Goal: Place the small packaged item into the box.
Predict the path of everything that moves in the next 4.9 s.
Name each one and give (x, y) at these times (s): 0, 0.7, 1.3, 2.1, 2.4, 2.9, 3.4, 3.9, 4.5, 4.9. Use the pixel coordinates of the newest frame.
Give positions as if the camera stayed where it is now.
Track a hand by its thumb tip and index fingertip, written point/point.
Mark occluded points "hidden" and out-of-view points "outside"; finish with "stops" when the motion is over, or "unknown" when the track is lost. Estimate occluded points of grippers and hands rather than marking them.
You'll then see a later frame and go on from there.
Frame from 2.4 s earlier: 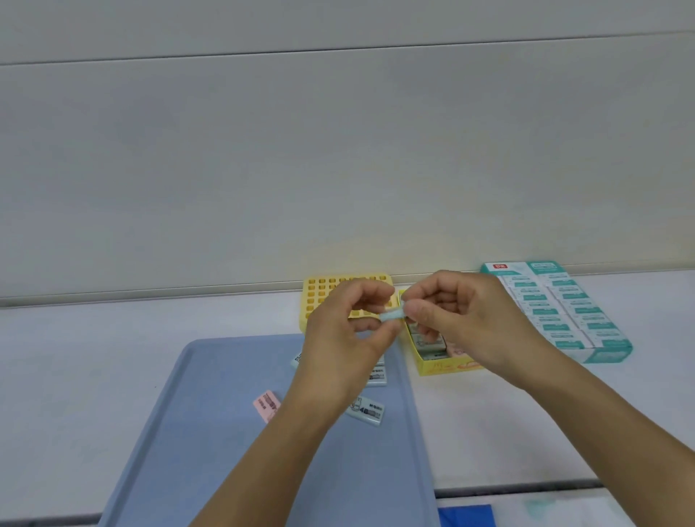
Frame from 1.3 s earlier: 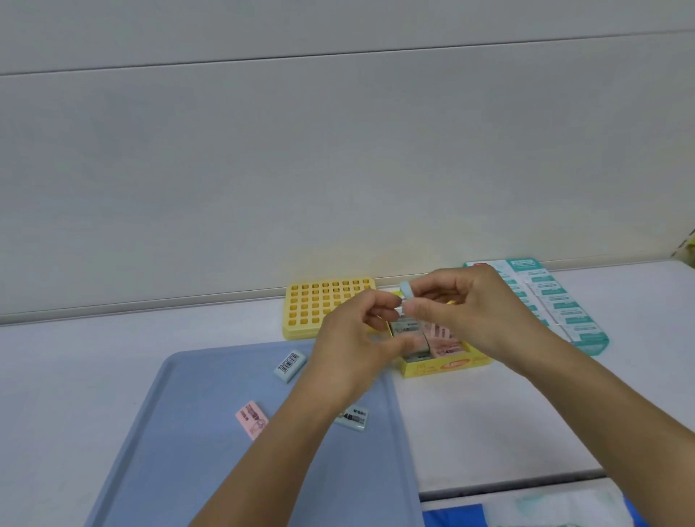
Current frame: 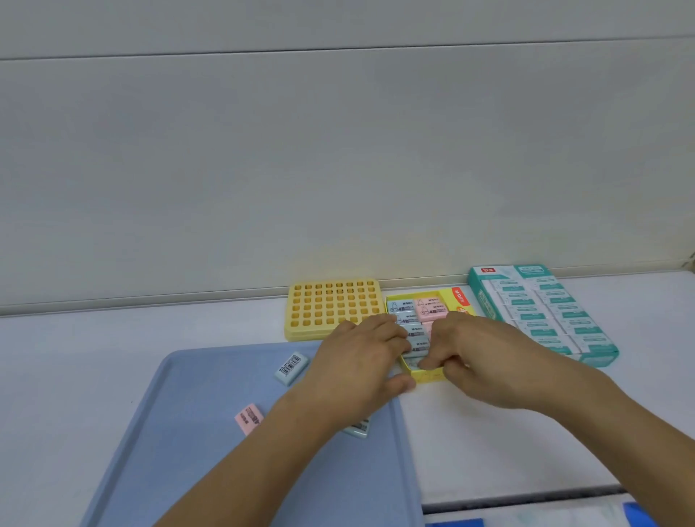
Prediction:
light blue wrapped eraser: (357, 428) (357, 428) (357, 428) (357, 428) (357, 428) (357, 428) (350, 424) (390, 316) (399, 303) (400, 304)
light blue wrapped eraser: (290, 368) (290, 368) (290, 368) (290, 368) (290, 368) (290, 368) (294, 363) (298, 357) (334, 336) (355, 321)
left hand: (419, 374)/(416, 333) (438, 384)/(431, 362) (437, 356)/(417, 306) (420, 338)/(411, 304) (418, 339)/(411, 303) (417, 338)/(410, 301) (305, 357)/(299, 344) (300, 367)/(302, 354) (337, 350)/(340, 330) (361, 336)/(363, 312)
right hand: (440, 355)/(418, 368) (455, 326)/(427, 315) (430, 307)/(426, 292) (437, 337)/(418, 326) (453, 320)/(421, 323) (440, 305)/(441, 309) (345, 414)/(362, 394) (389, 330)/(397, 322) (393, 303)/(396, 295) (365, 314)/(356, 306)

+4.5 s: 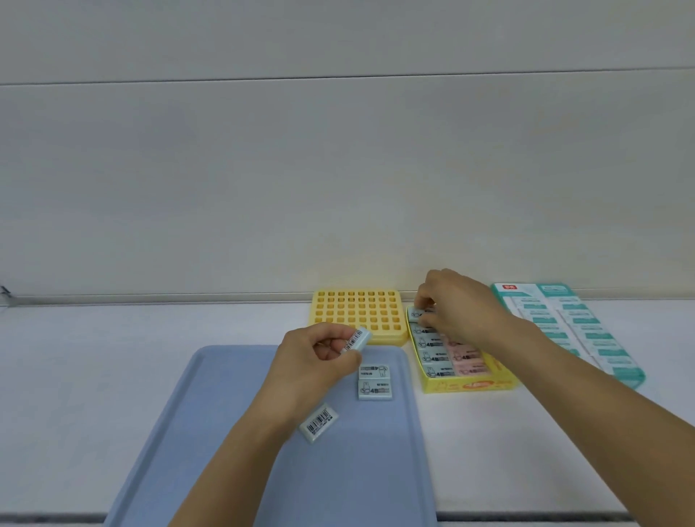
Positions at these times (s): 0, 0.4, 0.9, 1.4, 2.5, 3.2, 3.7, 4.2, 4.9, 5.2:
light blue wrapped eraser: (356, 341) (377, 327) (407, 332) (428, 331) stops
light blue wrapped eraser: (318, 422) (318, 422) (318, 422) (318, 422) (323, 418) (359, 375) (387, 339) (414, 351) (438, 358) (436, 355)
light blue wrapped eraser: (375, 389) (375, 389) (375, 389) hidden (373, 398) (430, 342) hidden hidden (430, 338) (430, 338)
light blue wrapped eraser: (374, 372) (374, 372) (374, 372) (374, 372) (374, 372) (374, 372) (374, 372) (372, 368) (370, 364) (388, 357)
left hand: (358, 355)/(362, 336) (382, 343)/(385, 319) (388, 321)/(398, 314) (435, 374)/(432, 358) (343, 422)/(332, 396) (358, 350)/(363, 347) (381, 335)/(376, 329) (401, 351)/(404, 347) (367, 366)/(367, 351) (382, 371)/(386, 351)
right hand: (413, 314)/(416, 306) (387, 321)/(378, 313) (407, 333)/(398, 322) (426, 332)/(427, 319) (369, 394)/(374, 382) (432, 342)/(425, 337) (393, 344)/(386, 339) (423, 355)/(421, 349) (438, 367)/(440, 358) (422, 343)/(420, 345)

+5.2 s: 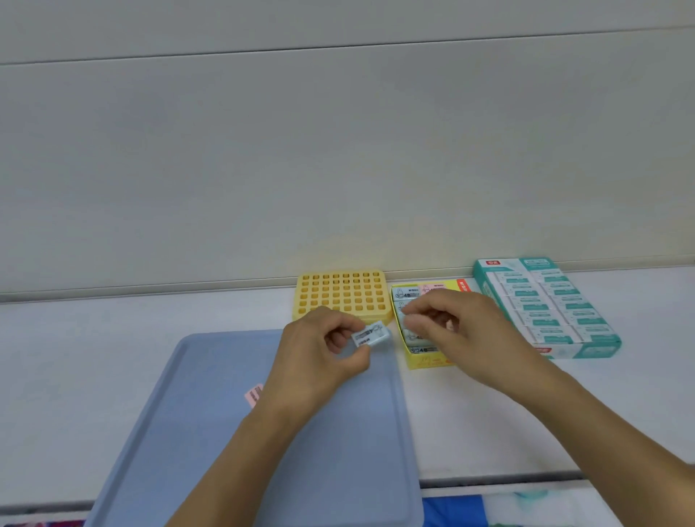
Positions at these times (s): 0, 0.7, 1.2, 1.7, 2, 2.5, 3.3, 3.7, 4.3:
light blue wrapped eraser: (370, 335) (458, 299) (435, 342) (425, 346) (427, 346) (422, 345) (422, 346) (422, 347) hidden
pink wrapped eraser: (255, 396) (255, 396) (255, 396) (255, 396) (255, 396) (255, 396) (255, 396) (264, 384) (400, 330)
left hand: (366, 349)/(368, 329) (425, 340)/(422, 331) (417, 332)/(418, 328) (413, 326)/(417, 324) (413, 322)/(415, 323) (408, 326)/(415, 323) (283, 345)/(288, 348) (294, 385)/(284, 382) (405, 350)/(405, 344)
right hand: (404, 320)/(402, 321) (457, 291)/(461, 301) (441, 330)/(437, 335) (431, 349)/(420, 343) (436, 355)/(419, 336) (441, 359)/(436, 360) (366, 372)/(352, 363) (309, 386)/(298, 370) (398, 337)/(393, 322)

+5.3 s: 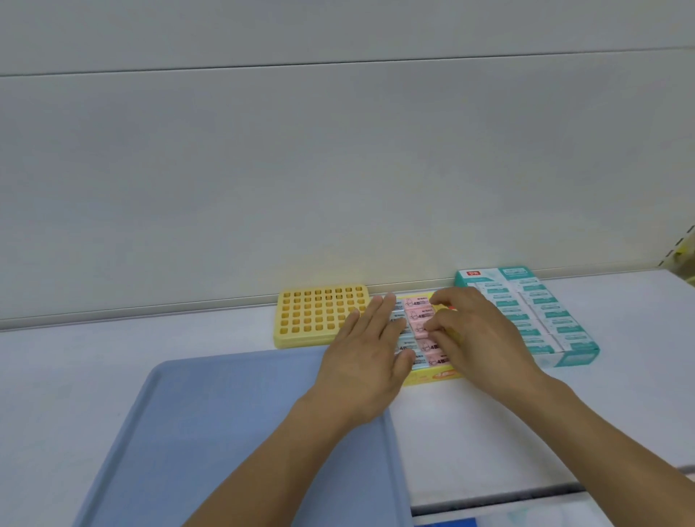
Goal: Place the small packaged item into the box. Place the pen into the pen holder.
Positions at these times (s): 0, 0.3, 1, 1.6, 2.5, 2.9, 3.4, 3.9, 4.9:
yellow eraser display box: (424, 336) (424, 336) (436, 334) (435, 304) (536, 310) (494, 301) (493, 301) (519, 303) hidden
teal and white eraser carton: (526, 315) (526, 315) (512, 314) (498, 319) (429, 324) stops
empty blue plastic tray: (254, 457) (254, 457) (254, 457) (254, 457) (254, 457) (254, 457) (254, 457) (254, 457) (25, 509)
left hand: (410, 343)/(404, 307) (412, 347)/(404, 307) (452, 385)/(417, 286) (450, 347)/(422, 247) (466, 382)/(450, 299) (476, 374)/(446, 293) (479, 370)/(447, 284) (422, 368)/(388, 300) outside
right hand: (431, 336)/(429, 336) (431, 324)/(422, 323) (510, 314)/(530, 284) (508, 320)/(523, 301) (578, 282)/(554, 296) (524, 269)/(511, 291) (505, 277)/(510, 294) (427, 301)/(415, 283) (91, 508)/(103, 452)

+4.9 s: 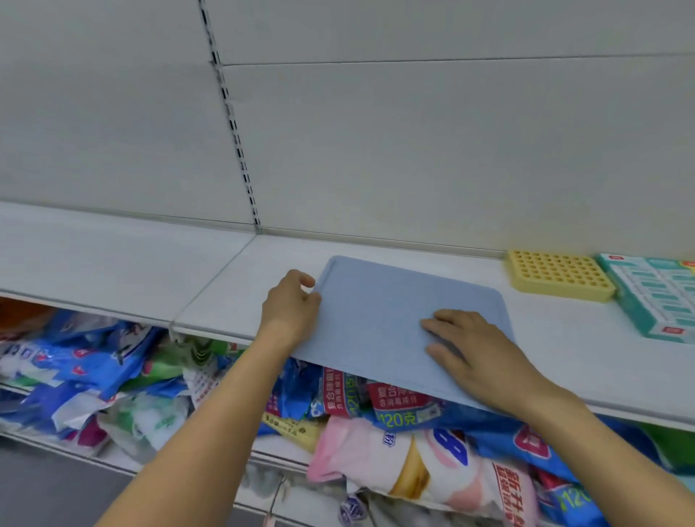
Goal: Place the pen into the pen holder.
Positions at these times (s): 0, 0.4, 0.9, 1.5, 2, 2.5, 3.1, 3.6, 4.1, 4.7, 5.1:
empty blue plastic tray: (404, 327) (368, 314) (311, 302) stops
left hand: (311, 291)/(309, 280) (287, 301)/(284, 286) (30, 356)/(33, 345) outside outside outside outside outside outside outside outside
right hand: (430, 343)/(420, 316) (348, 315)/(352, 298) (79, 339)/(71, 324) outside outside outside outside outside outside outside outside

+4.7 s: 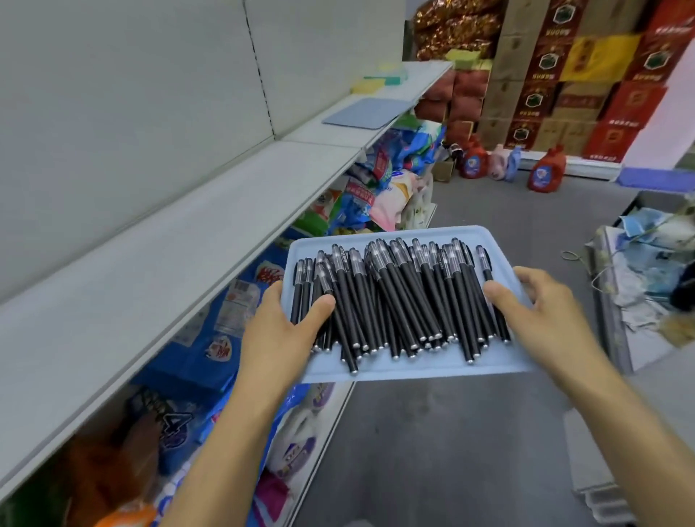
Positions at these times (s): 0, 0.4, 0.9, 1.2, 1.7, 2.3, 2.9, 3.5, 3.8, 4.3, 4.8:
blue tray of black pens: (401, 303) (440, 209) (465, 123) (466, 97) (399, 96) (367, 101) stops
small bunch of black pens: hidden hidden hidden hidden hidden hidden (339, 108) (358, 71) (364, 67) (359, 68) (359, 65)
left hand: (328, 297)/(311, 285) (393, 197)/(378, 196) (432, 114)/(424, 113) (441, 91)/(425, 94) (378, 93)/(356, 107) (349, 106)/(349, 112) (344, 108)/(337, 110) (357, 64)/(354, 66) (361, 59)/(360, 59) (354, 60)/(353, 58) (355, 57)/(353, 56)
right hand: (487, 285)/(495, 272) (499, 201)/(506, 196) (508, 119)/(513, 118) (499, 87)/(500, 86) (417, 82)/(415, 85) (377, 94)/(387, 96) (368, 79)/(361, 78) (367, 66)/(368, 66) (367, 63)/(369, 63) (355, 69)/(357, 72) (360, 59)/(362, 61)

